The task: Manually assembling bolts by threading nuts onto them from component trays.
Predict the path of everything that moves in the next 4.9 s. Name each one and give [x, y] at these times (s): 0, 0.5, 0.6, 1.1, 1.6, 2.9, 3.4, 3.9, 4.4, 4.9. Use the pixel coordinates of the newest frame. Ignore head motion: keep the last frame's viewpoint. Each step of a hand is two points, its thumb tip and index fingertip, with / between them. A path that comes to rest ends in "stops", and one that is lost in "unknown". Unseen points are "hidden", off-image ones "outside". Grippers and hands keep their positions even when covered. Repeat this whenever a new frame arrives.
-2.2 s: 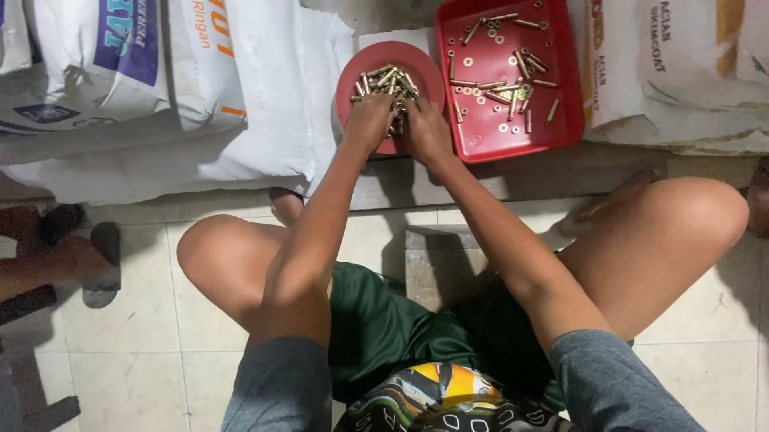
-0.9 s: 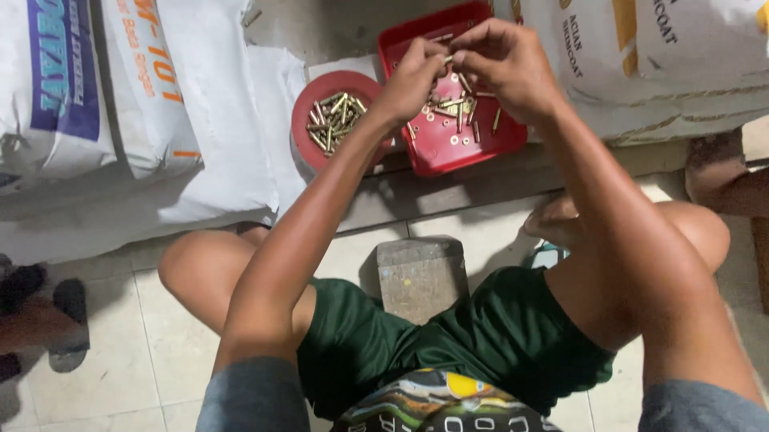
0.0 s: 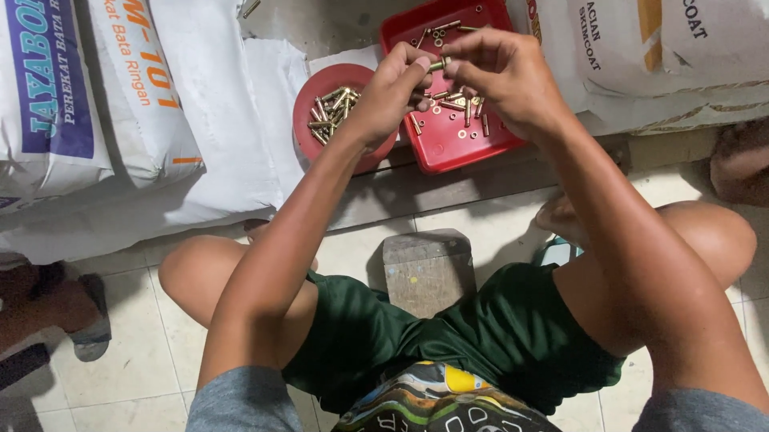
brass anchor bolt with nut: [437, 65] [435, 68] [436, 70] [431, 67] [438, 60] [415, 69] [436, 68] [425, 67] [454, 52] hidden
left hand: [425, 61]/[430, 69] [423, 62]/[426, 72] [426, 65]/[431, 72] [423, 63]/[429, 68] [437, 56]/[431, 78] [442, 62]/[437, 74] [436, 58]/[425, 75] [414, 62]/[427, 65] [435, 55]/[440, 46] [341, 94]/[327, 76]
right hand: [444, 68]/[442, 55] [448, 52]/[445, 58] [446, 56]/[448, 69] [441, 66]/[441, 48] [451, 61]/[444, 38] [462, 46]/[452, 25] [450, 71]/[444, 57] [457, 56]/[454, 42] [465, 50]/[463, 45] unknown

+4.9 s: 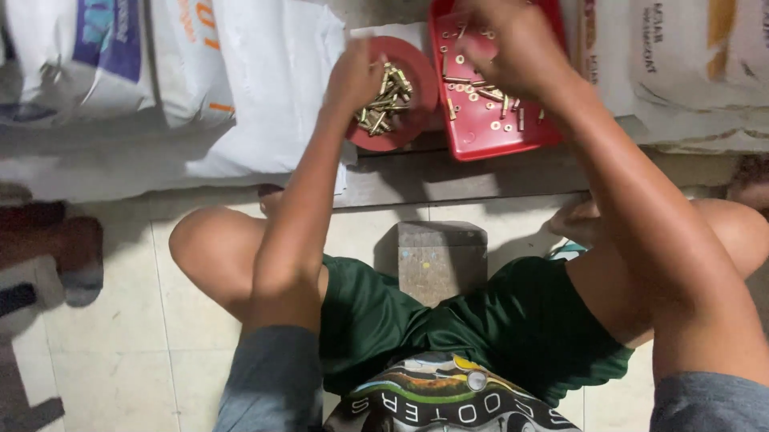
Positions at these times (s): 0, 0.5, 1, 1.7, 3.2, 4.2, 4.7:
brass anchor bolt with nut: hidden hidden [430, 54] [493, 46] [485, 47] stops
left hand: [382, 57]/[370, 37] [349, 115]/[367, 91] [428, 62]/[433, 48] [487, 41]/[477, 64] [479, 51]/[485, 65] [480, 50]/[485, 73] [480, 46]/[481, 72]

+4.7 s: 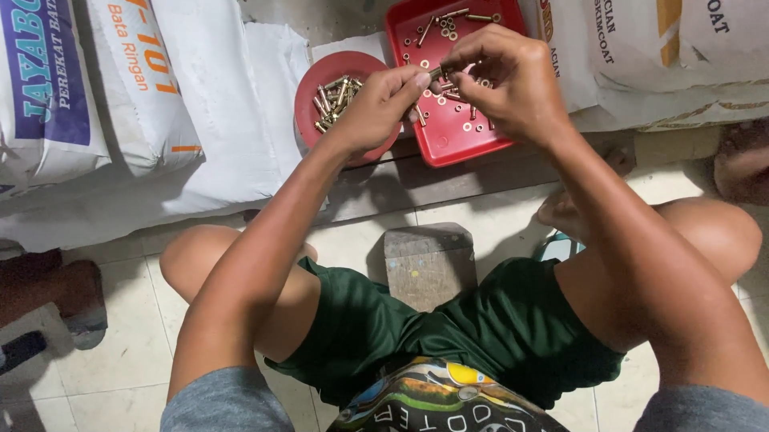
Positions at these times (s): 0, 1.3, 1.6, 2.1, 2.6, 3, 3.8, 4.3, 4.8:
brass anchor bolt with nut: [435, 73] [435, 70] [441, 78] [441, 76] [451, 78] hidden hidden hidden hidden
brass anchor bolt with nut: hidden hidden hidden hidden hidden hidden hidden [364, 109] [418, 85]
left hand: [429, 76]/[436, 97] [425, 73]/[437, 93] [434, 80]/[439, 101] [434, 77]/[438, 101] [434, 77]/[451, 72] [365, 82]/[364, 72] [350, 150]/[340, 138] [366, 107]/[361, 124] [418, 103]/[416, 81]
right hand: [456, 74]/[448, 66] [464, 54]/[464, 38] [447, 77]/[443, 60] [459, 62]/[457, 37] [468, 72]/[467, 79] [470, 42]/[468, 28] [377, 145]/[357, 126] [368, 118]/[364, 110] [421, 77]/[418, 76]

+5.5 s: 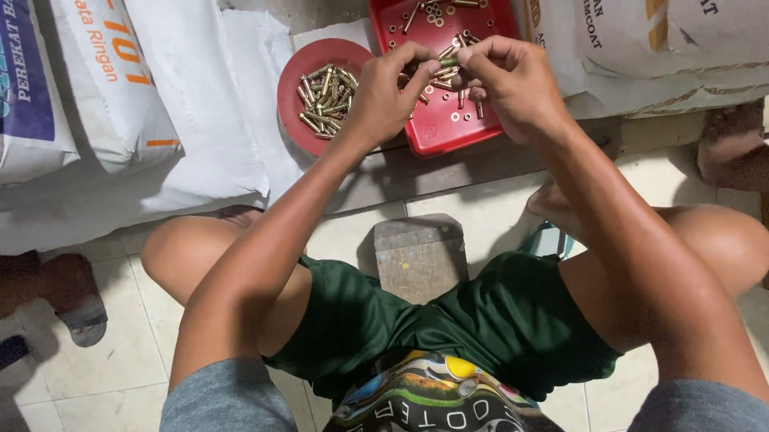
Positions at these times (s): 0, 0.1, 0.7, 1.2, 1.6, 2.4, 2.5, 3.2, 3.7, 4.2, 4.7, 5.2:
brass anchor bolt with nut: [447, 62] [444, 61] [441, 60] [440, 59] [436, 57] [438, 55] [437, 54] [435, 51] [437, 52] [428, 51] [429, 52] [412, 54]
left hand: [438, 64]/[439, 61] [437, 63]/[439, 60] [428, 56]/[432, 83] [427, 54]/[432, 80] [424, 53]/[429, 79] [427, 49]/[428, 79] [426, 49]/[431, 78] [425, 45]/[429, 75] [426, 49]/[433, 78] [437, 56]/[445, 54] [435, 59]/[437, 51] [420, 62]/[423, 53]
right hand: [458, 53]/[458, 66] [455, 53]/[456, 65] [451, 64]/[449, 46] [453, 51]/[460, 68] [447, 64]/[441, 43] [449, 48]/[456, 59] [449, 56]/[455, 46] [454, 42]/[459, 57] [454, 49]/[450, 43] [449, 49]/[444, 30] [446, 62]/[452, 47] [430, 60]/[440, 50]

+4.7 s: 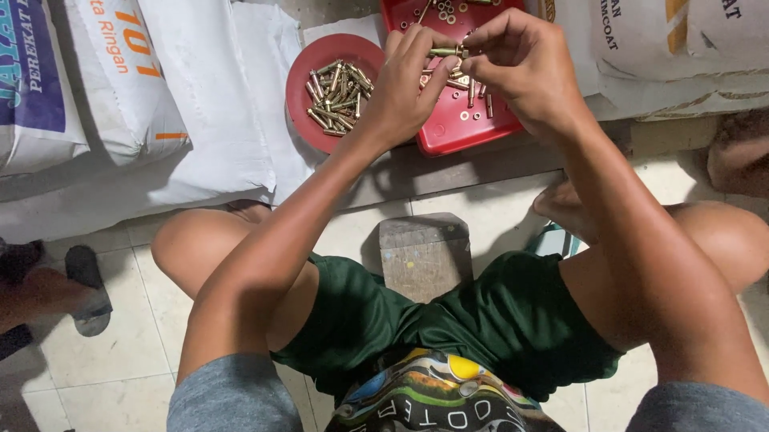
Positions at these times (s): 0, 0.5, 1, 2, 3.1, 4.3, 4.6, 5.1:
brass anchor bolt with nut: [446, 52] [428, 52] [424, 51] [450, 64] hidden hidden hidden hidden
brass anchor bolt with nut: hidden hidden hidden hidden hidden [427, 88] [443, 76] [453, 68]
left hand: [452, 59]/[453, 50] [436, 61]/[439, 52] [427, 50]/[435, 55] [435, 69]/[445, 60] [323, 127]/[331, 116] [420, 96]/[427, 92] [435, 81]/[440, 101] [447, 73]/[448, 91]
right hand: [462, 62]/[469, 46] [446, 60]/[457, 49] [473, 44]/[475, 31] [456, 66]/[453, 52] [388, 83]/[380, 53] [429, 74]/[435, 85] [455, 59]/[450, 64] [464, 67]/[463, 62]

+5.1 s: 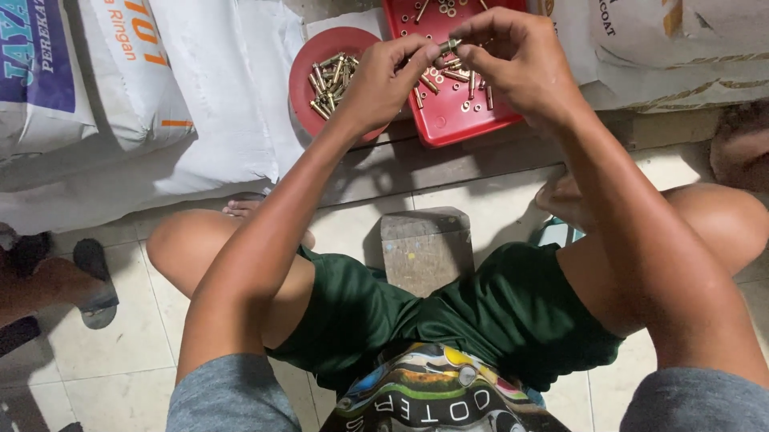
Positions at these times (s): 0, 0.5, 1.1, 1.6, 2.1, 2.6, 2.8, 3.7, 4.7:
brass anchor bolt with nut: [446, 47] [463, 42] [456, 41] [454, 41] [452, 38] [454, 36] [454, 37] [453, 36] [440, 36]
left hand: [439, 49]/[441, 70] [454, 41]/[455, 61] [450, 42]/[452, 58] [448, 39]/[454, 55] [445, 36]/[452, 56] [444, 34]/[452, 58] [445, 36]/[447, 61] [443, 39]/[454, 37] [430, 35]/[441, 52]
right hand: [456, 46]/[456, 42] [473, 27]/[477, 55] [464, 32]/[466, 38] [462, 41]/[464, 36] [468, 43]/[463, 32] [467, 40]/[463, 29] [474, 40]/[465, 30] [467, 31]/[469, 28] [485, 19]/[481, 14]

